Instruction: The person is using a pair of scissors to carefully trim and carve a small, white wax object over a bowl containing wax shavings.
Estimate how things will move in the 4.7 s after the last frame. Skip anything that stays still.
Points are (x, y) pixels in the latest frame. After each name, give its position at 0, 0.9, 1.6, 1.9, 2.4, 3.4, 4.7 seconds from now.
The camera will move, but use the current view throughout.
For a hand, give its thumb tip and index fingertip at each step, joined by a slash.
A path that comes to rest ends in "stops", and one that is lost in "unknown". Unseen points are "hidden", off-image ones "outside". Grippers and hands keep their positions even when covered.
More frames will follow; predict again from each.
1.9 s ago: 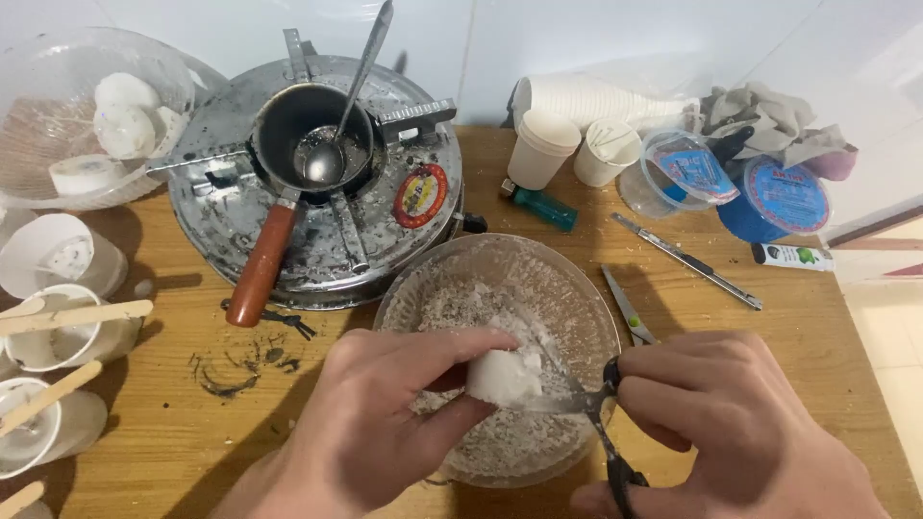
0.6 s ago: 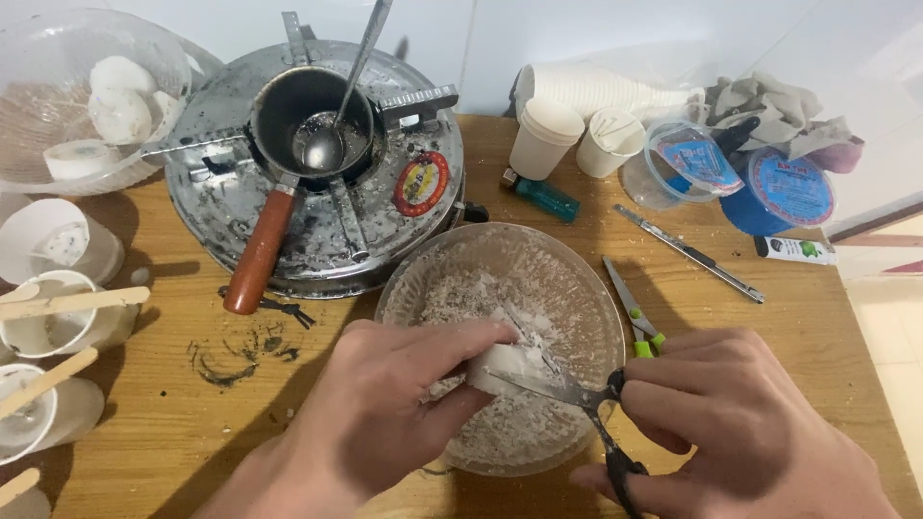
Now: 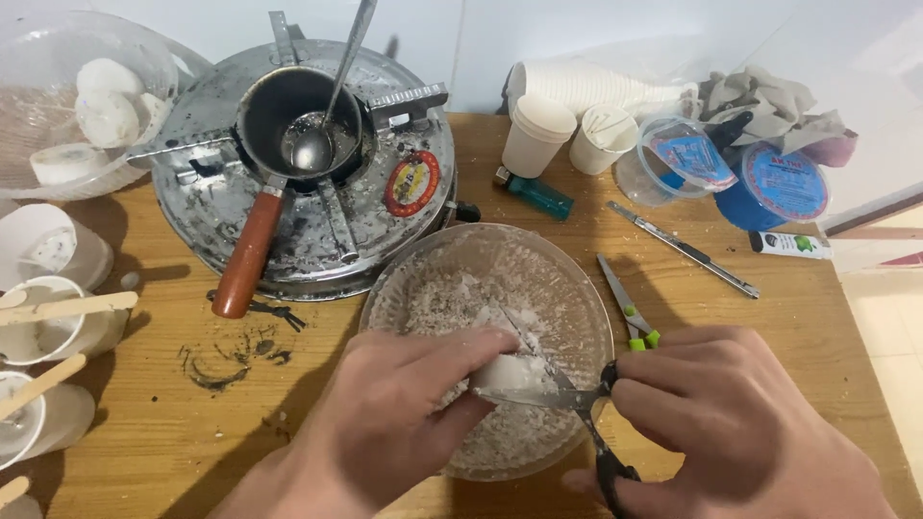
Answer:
small white wax piece: (508, 375) (505, 370) (497, 364) (483, 357) (495, 364) (485, 358) (488, 360)
left hand: (494, 391)/(506, 346) (485, 377)/(501, 338) (476, 381)/(492, 327) (471, 371)/(481, 314) (476, 381)/(483, 329) (481, 369)/(482, 318) (481, 366)/(475, 325)
right hand: (554, 467)/(669, 440) (555, 468)/(669, 436) (558, 462)/(675, 440) (572, 452)/(675, 444) (558, 466)/(657, 436) (587, 446)/(643, 422) (552, 474)/(643, 429)

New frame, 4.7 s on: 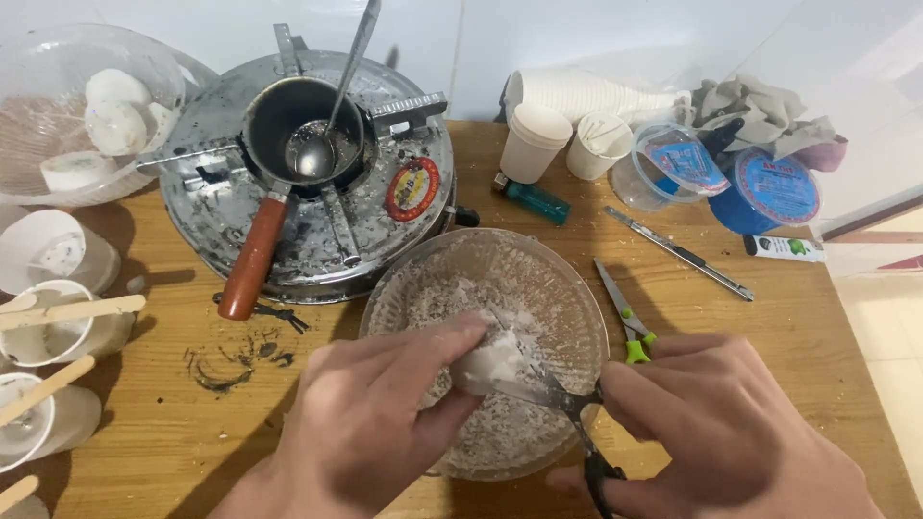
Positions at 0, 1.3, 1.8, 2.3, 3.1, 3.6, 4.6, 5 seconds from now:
small white wax piece: (487, 362) (486, 359) (482, 360) (496, 369) (502, 375) (492, 369) stops
right hand: (550, 475)/(640, 430) (550, 462)/(653, 436) (566, 442)/(660, 442) (542, 464)/(645, 432) (540, 468)/(646, 433) (540, 464)/(664, 441) (537, 458)/(652, 435) (550, 437)/(664, 446)

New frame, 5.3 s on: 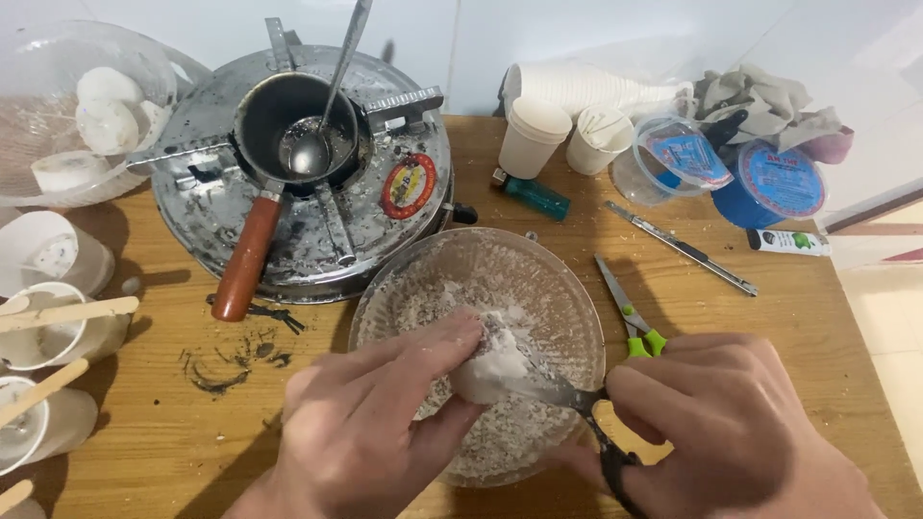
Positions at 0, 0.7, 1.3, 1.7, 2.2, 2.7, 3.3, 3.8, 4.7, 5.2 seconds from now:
left hand: (492, 367)/(470, 336) (485, 362)/(467, 325) (494, 365)/(472, 338) (488, 369)/(471, 337) (484, 358)/(465, 326) (486, 363)/(470, 339) (481, 369)/(470, 328) (475, 364)/(469, 328) (485, 355)/(472, 324) (476, 358)/(465, 329)
right hand: (544, 446)/(671, 439) (550, 430)/(658, 437) (549, 430)/(661, 441) (539, 457)/(657, 439) (547, 434)/(650, 430) (549, 431)/(654, 437) (538, 454)/(644, 427) (547, 436)/(647, 429) (555, 429)/(659, 439) (536, 448)/(640, 431)

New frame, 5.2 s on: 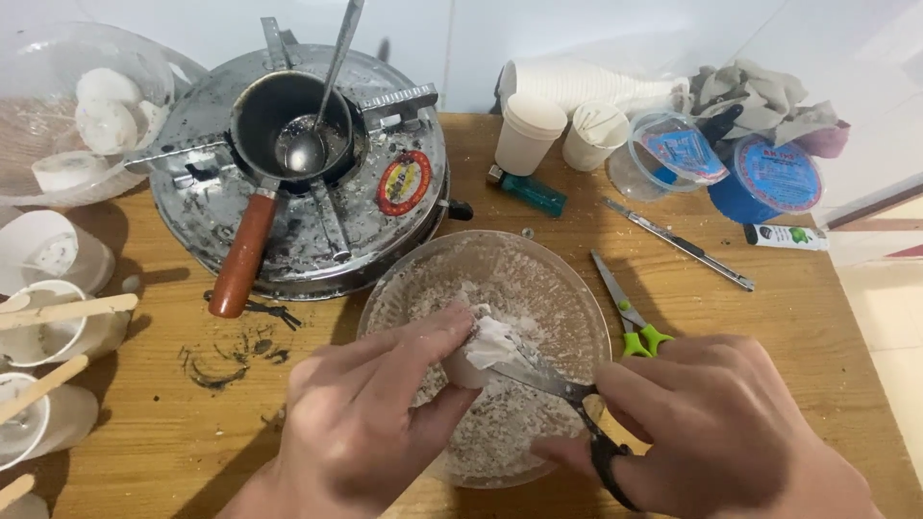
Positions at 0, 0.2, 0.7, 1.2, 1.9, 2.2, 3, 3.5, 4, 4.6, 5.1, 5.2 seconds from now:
small white wax piece: (477, 355) (476, 352) (485, 355) (471, 351) (491, 367) (483, 360) (481, 354) (461, 331) (483, 353) (470, 326) (481, 325) (485, 331)
black-handled scissors: (573, 392) (578, 390) (570, 392) (579, 390) (577, 393) (570, 385) (574, 381) (585, 356) (592, 366) (591, 350) (571, 367) (568, 370)
left hand: (470, 353)/(459, 324) (471, 350)/(459, 319) (470, 361)/(465, 323) (469, 342)/(455, 321) (489, 364)/(469, 346) (478, 354)/(460, 323) (478, 360)/(463, 328) (454, 341)/(449, 297) (513, 399)/(497, 361) (461, 354)/(467, 317) (481, 365)/(458, 304) (486, 369)/(460, 314)
right hand: (531, 442)/(634, 424) (543, 423)/(641, 422) (524, 446)/(636, 420) (546, 416)/(653, 432) (541, 426)/(650, 429) (531, 429)/(639, 417) (541, 425)/(647, 424) (559, 397)/(664, 404) (559, 422)/(656, 405) (559, 399)/(662, 392) (533, 428)/(635, 404) (531, 431)/(634, 408)

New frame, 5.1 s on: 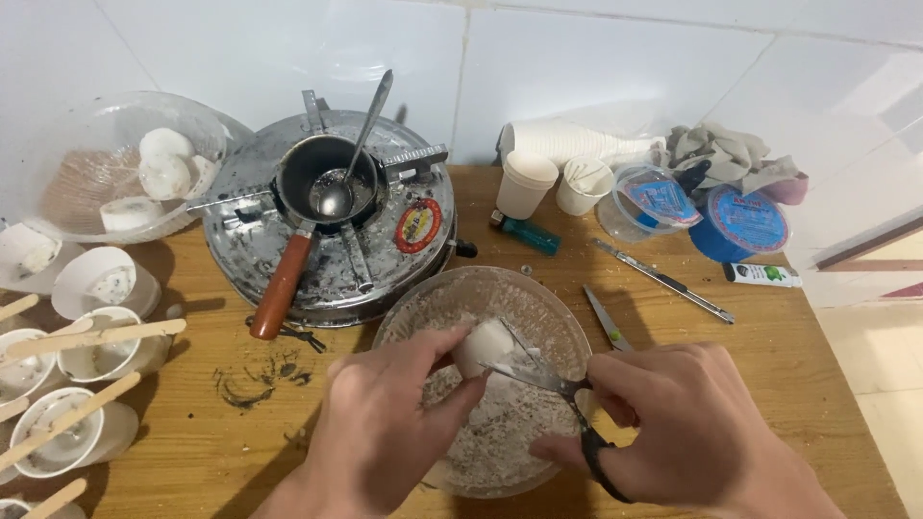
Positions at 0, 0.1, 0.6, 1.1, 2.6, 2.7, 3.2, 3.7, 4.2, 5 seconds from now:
small white wax piece: (485, 347) (488, 353) (486, 360) (467, 342) (492, 365) (483, 357) (487, 362) (488, 362) (502, 378) (486, 359)
left hand: (484, 384)/(465, 328) (489, 387)/(466, 337) (483, 378)/(464, 345) (466, 356)/(439, 331) (486, 380)/(466, 354) (481, 375)/(459, 344) (489, 377)/(462, 342) (485, 370)/(467, 351) (496, 394)/(484, 357) (491, 385)/(470, 344)
right hand: (532, 445)/(623, 421) (531, 449)/(623, 425) (537, 442)/(626, 442) (539, 434)/(631, 434) (532, 452)/(632, 437) (533, 449)/(635, 434) (529, 448)/(624, 424) (540, 433)/(636, 432) (537, 453)/(629, 426) (538, 436)/(636, 423)

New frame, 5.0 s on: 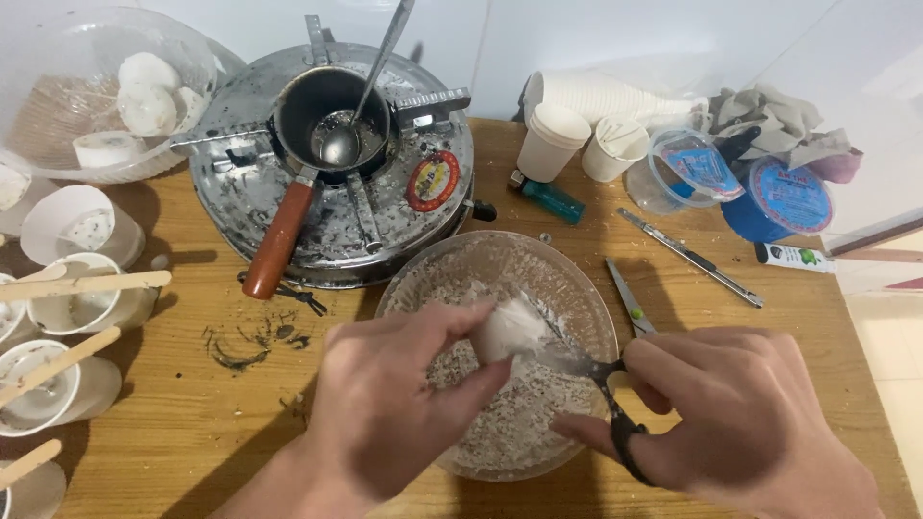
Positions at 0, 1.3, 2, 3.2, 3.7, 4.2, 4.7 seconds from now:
small white wax piece: (506, 333) (517, 346) (521, 337) (520, 370) (505, 343) (509, 353) (517, 357)
black-handled scissors: (597, 371) (592, 382) (617, 374) (599, 393) (599, 377) stops
left hand: (510, 361)/(490, 316) (508, 355)/(496, 336) (533, 366)/(534, 343) (540, 394)/(539, 379) (524, 366)/(505, 368) (518, 380)/(510, 316) (517, 371)/(523, 324)
right hand: (554, 416)/(664, 410) (558, 416)/(658, 426) (580, 449)/(672, 410) (559, 435)/(668, 412) (568, 395)/(687, 414) (568, 411)/(676, 417) (559, 419)/(671, 412)

